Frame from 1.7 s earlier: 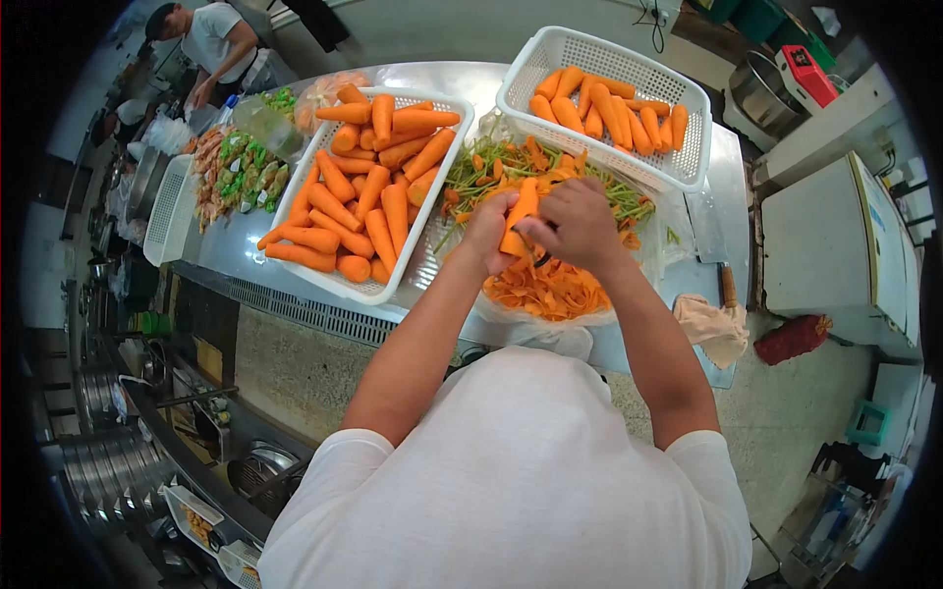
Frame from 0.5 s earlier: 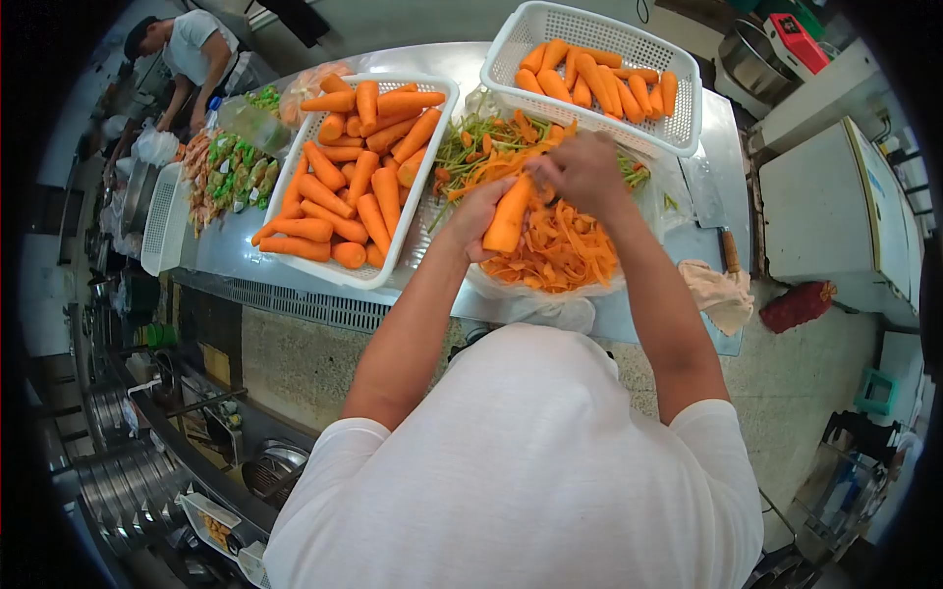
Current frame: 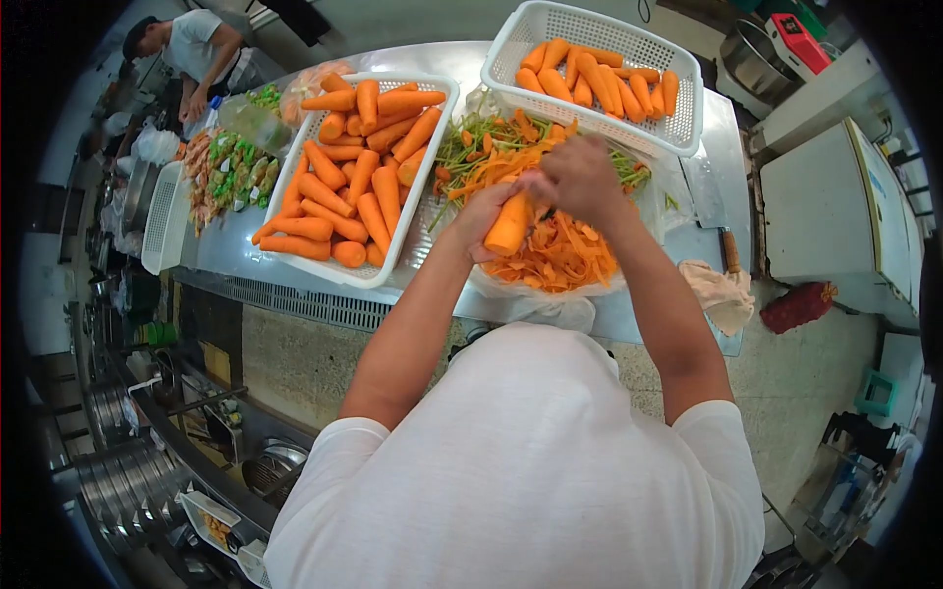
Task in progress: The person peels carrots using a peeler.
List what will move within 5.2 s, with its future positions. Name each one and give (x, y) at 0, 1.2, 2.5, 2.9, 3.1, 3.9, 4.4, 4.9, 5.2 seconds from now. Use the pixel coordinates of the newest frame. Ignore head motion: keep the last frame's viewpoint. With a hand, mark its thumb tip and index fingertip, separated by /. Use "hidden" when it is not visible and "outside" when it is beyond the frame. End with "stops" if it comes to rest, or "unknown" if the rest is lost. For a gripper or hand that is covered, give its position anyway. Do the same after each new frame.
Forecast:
black vegetable peeler: (547, 211) (566, 185) (559, 182) (580, 216) (560, 237) (556, 250) (617, 207) (605, 221) (583, 212)
short thick carrot: (510, 221) (509, 212) (534, 205) (527, 213) (529, 238) (521, 241) (502, 221) (518, 231) (519, 242)
left hand: (512, 179)/(538, 191) (504, 172)/(532, 182) (501, 161)/(535, 170) (521, 176)/(548, 184) (531, 187)/(552, 200) (530, 196)/(554, 215) (487, 183)/(519, 184) (517, 195)/(539, 187) (533, 210)/(553, 204)
right hand: (524, 177)/(553, 180) (553, 154)/(583, 165) (560, 157)/(581, 176) (572, 175)/(597, 190) (542, 207)/(569, 207) (528, 224)/(553, 216) (609, 178)/(624, 202) (603, 183)/(617, 205) (564, 184)/(586, 190)

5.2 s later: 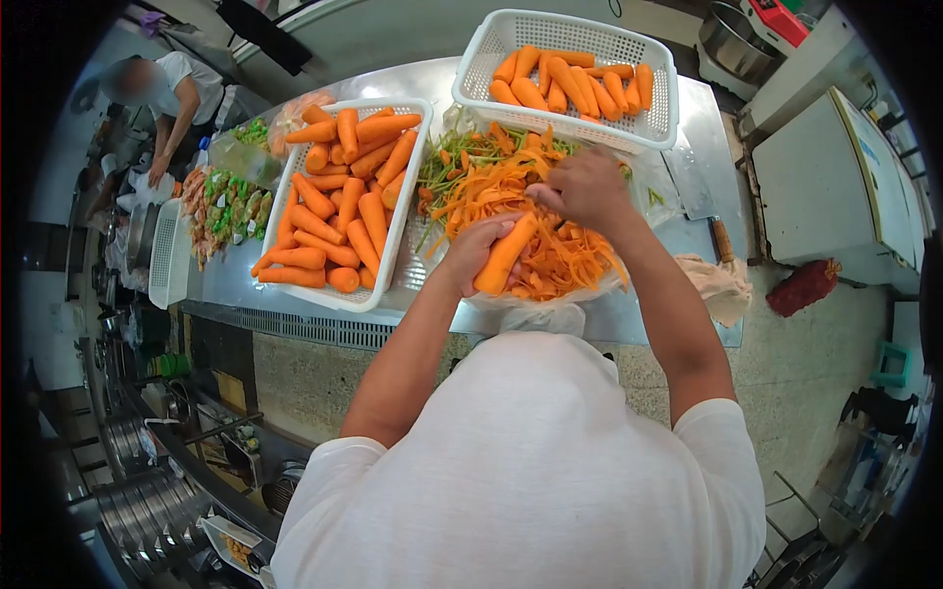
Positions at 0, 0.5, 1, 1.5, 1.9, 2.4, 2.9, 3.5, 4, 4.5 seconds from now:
black vegetable peeler: (558, 219) (543, 237) (571, 187) (566, 243) (582, 271) (602, 232) (567, 225) (537, 229) (543, 216) (553, 204)
short thick carrot: (505, 253) (501, 260) (501, 245) (486, 229) (546, 113) (580, 99) stops
tapered orange carrot: (373, 221) (373, 221) (373, 221) (373, 221) (373, 221) (351, 213) (345, 208) (498, 240) (509, 246) (502, 248)
left hand: (509, 223)/(530, 214) (501, 220)/(520, 217) (496, 216)/(517, 209) (475, 199)/(497, 207) (505, 91)/(522, 91) (385, 218)/(358, 202) (390, 214)/(358, 192) (495, 207)/(507, 200) (513, 213)/(520, 211) (506, 220)/(511, 211)
right hand: (536, 194)/(559, 197) (521, 200)/(548, 206) (556, 164)/(585, 170) (549, 248)/(571, 243) (571, 281)/(585, 268) (593, 243)/(601, 227) (561, 238)/(562, 221) (536, 194)/(557, 208) (536, 184)/(555, 200) (543, 176)/(564, 198)

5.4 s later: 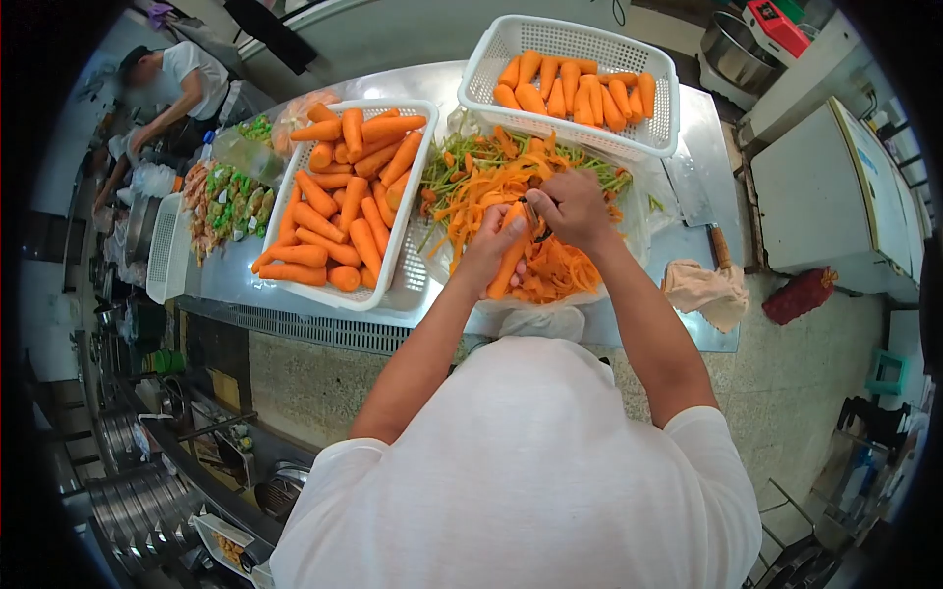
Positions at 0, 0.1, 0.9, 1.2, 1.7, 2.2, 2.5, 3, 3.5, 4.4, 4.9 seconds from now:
black vegetable peeler: (539, 225) (545, 198) (544, 210) (546, 192) (557, 207) (585, 215) (540, 251) (520, 240) (529, 228) (542, 210) (555, 190)
tapered orange carrot: (510, 250) (512, 246) (513, 244) (511, 244) (511, 243) (477, 185) (517, 216) (506, 214) (506, 221) stops
left hand: (517, 212)/(521, 215) (515, 210)/(522, 214) (511, 208)/(526, 218) (509, 203)/(522, 212) (514, 202)/(526, 217) (458, 164)/(486, 166) (502, 177)/(534, 190) (497, 180)/(519, 183) (500, 182)/(522, 189) (504, 184)/(526, 192) (507, 190)/(530, 195)
right hand: (537, 188)/(553, 202) (541, 182)/(561, 197) (539, 183)/(559, 198) (544, 178)/(563, 198) (553, 179)/(569, 199) (582, 185)/(598, 206) (522, 222)/(551, 220) (502, 212)/(535, 206) (511, 202)/(543, 197) (522, 188)/(552, 186) (536, 168)/(563, 172)

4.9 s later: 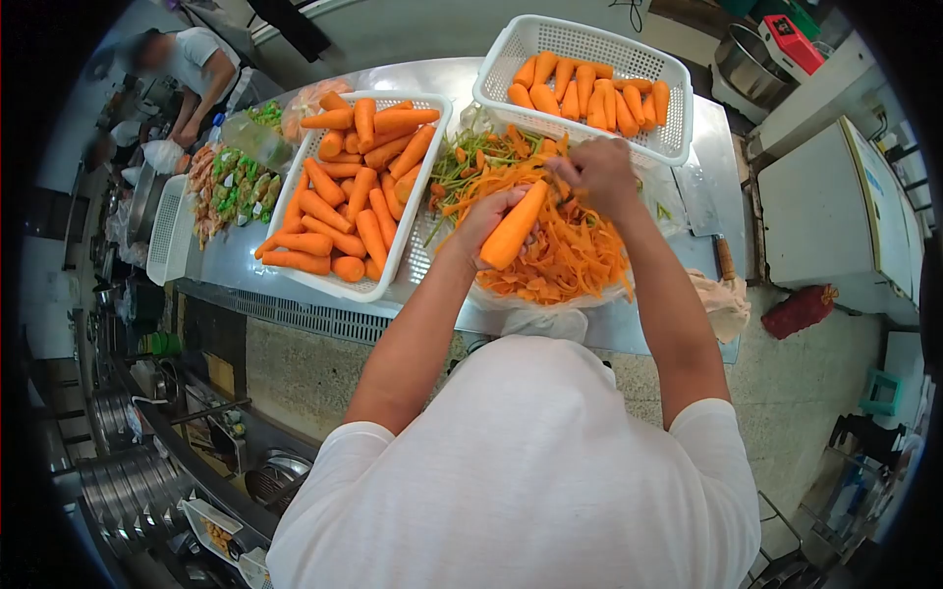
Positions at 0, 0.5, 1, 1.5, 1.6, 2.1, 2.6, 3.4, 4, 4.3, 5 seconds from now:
black vegetable peeler: (567, 191) (573, 180) (579, 182) (567, 194) (530, 249) (574, 202) (591, 182) (581, 285) (552, 229) (570, 229) (577, 235)
tapered orange carrot: (514, 225) (515, 229) (515, 223) (509, 220) (507, 220) (502, 226) (514, 234) (570, 91) stops
long orange carrot: (304, 243) (304, 243) (304, 243) (304, 243) (304, 243) (304, 243) (304, 243) (304, 243) (298, 255) (285, 210) (530, 247)
left hand: (519, 189)/(542, 196) (518, 192)/(542, 202) (518, 184)/(540, 187) (512, 182)/(538, 192) (512, 179)/(537, 187) (507, 185)/(534, 191) (526, 191)/(547, 199) (513, 125)/(511, 114) (326, 253)/(312, 226) (291, 194)/(297, 187) (542, 217)/(551, 223)
right hand: (550, 169)/(575, 174) (556, 166)/(586, 174) (562, 156)/(589, 174) (549, 167)/(575, 183) (510, 220)/(542, 217) (556, 170)/(578, 192) (573, 162)/(599, 174) (576, 298)/(593, 281) (545, 240)/(553, 230) (562, 240)/(564, 224) (573, 200)/(588, 221)

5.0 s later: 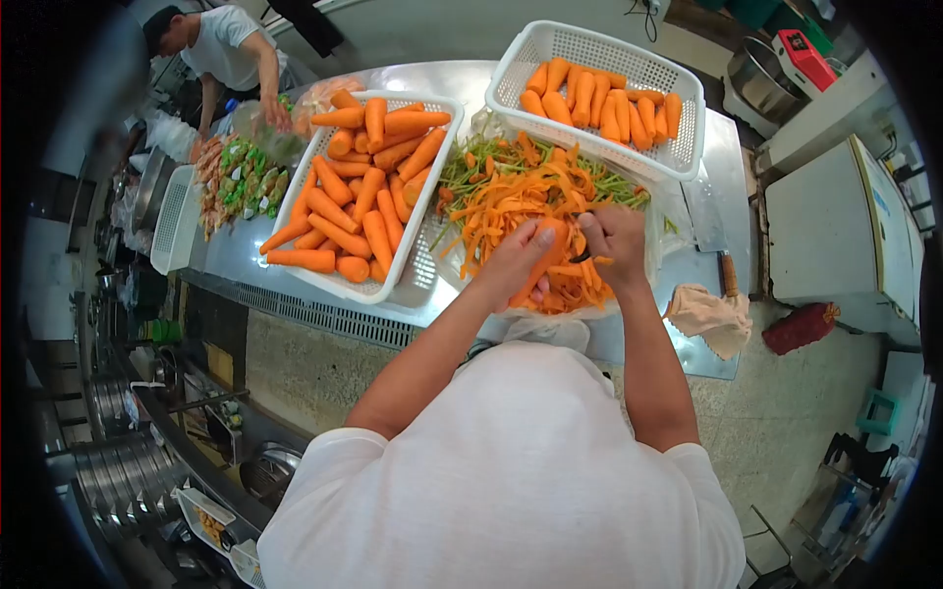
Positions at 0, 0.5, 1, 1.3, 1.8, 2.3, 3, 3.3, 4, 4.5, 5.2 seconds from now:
black vegetable peeler: (584, 247) (585, 220) (562, 237) (559, 236) (557, 242) (569, 233) (568, 222) (572, 227) (581, 254) (598, 184) (562, 229)
long orange carrot: (536, 259) (528, 263) (524, 254) (522, 256) (522, 258) (524, 260) (526, 262) (522, 266) (526, 211) (523, 242) (518, 225)
left hand: (549, 229)/(558, 234) (537, 232)/(548, 223) (539, 225)/(538, 222) (526, 221)/(538, 230) (523, 222)/(538, 232) (523, 221)/(538, 234) (521, 216)/(544, 240) (521, 224)/(538, 247) (512, 180)/(539, 186) (525, 206)/(545, 219) (519, 186)/(543, 194)
right hand: (581, 213)/(595, 234) (577, 193)/(589, 218) (554, 206)/(574, 220) (551, 210)/(573, 222) (555, 206)/(572, 220) (561, 204)/(582, 226) (560, 203)/(575, 217) (561, 203)/(579, 214) (577, 216)/(595, 228) (578, 168)/(605, 182) (547, 200)/(574, 200)

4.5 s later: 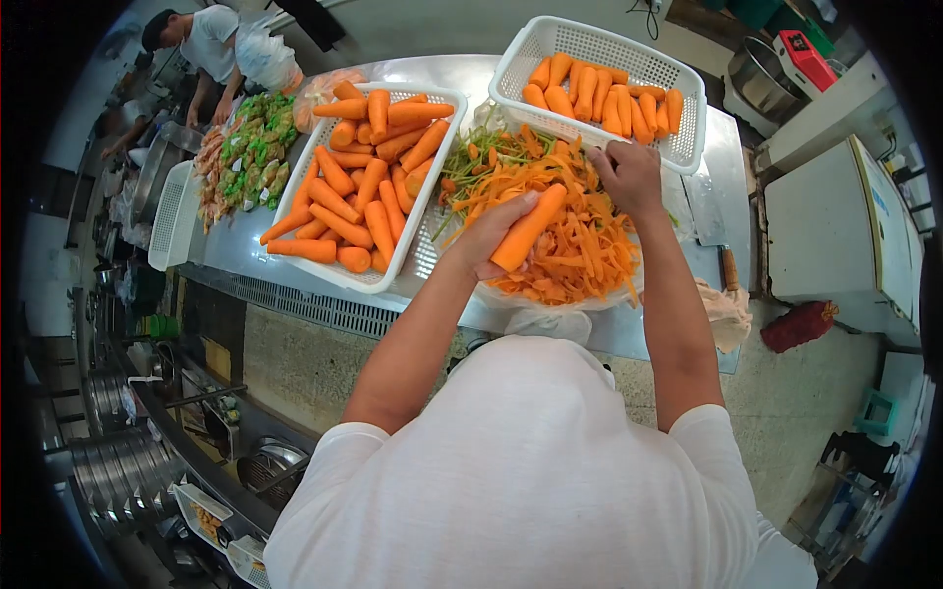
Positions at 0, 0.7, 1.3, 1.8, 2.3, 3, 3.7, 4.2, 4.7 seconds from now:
black vegetable peeler: (601, 175) (566, 218) (550, 241) (570, 213) (596, 189) (546, 253) (545, 242) (560, 234) (586, 190)
long orange carrot: (529, 228) (524, 214) (522, 216) (520, 211) (519, 224) (521, 223) (520, 234) (516, 223) (525, 234)
left hand: (529, 195)/(549, 208) (523, 175)/(547, 184) (519, 177)/(546, 189) (522, 181)/(546, 191) (526, 187)/(546, 202) (521, 177)/(543, 179) (528, 193)/(548, 199) (515, 192)/(538, 197) (535, 194)/(561, 209)
right hand: (582, 158)/(608, 173) (552, 188)/(578, 189) (527, 208)/(542, 182) (553, 177)/(567, 158) (578, 158)/(591, 147) (521, 224)/(529, 194) (527, 214)/(536, 191) (539, 200)/(555, 182) (566, 169)/(581, 151)

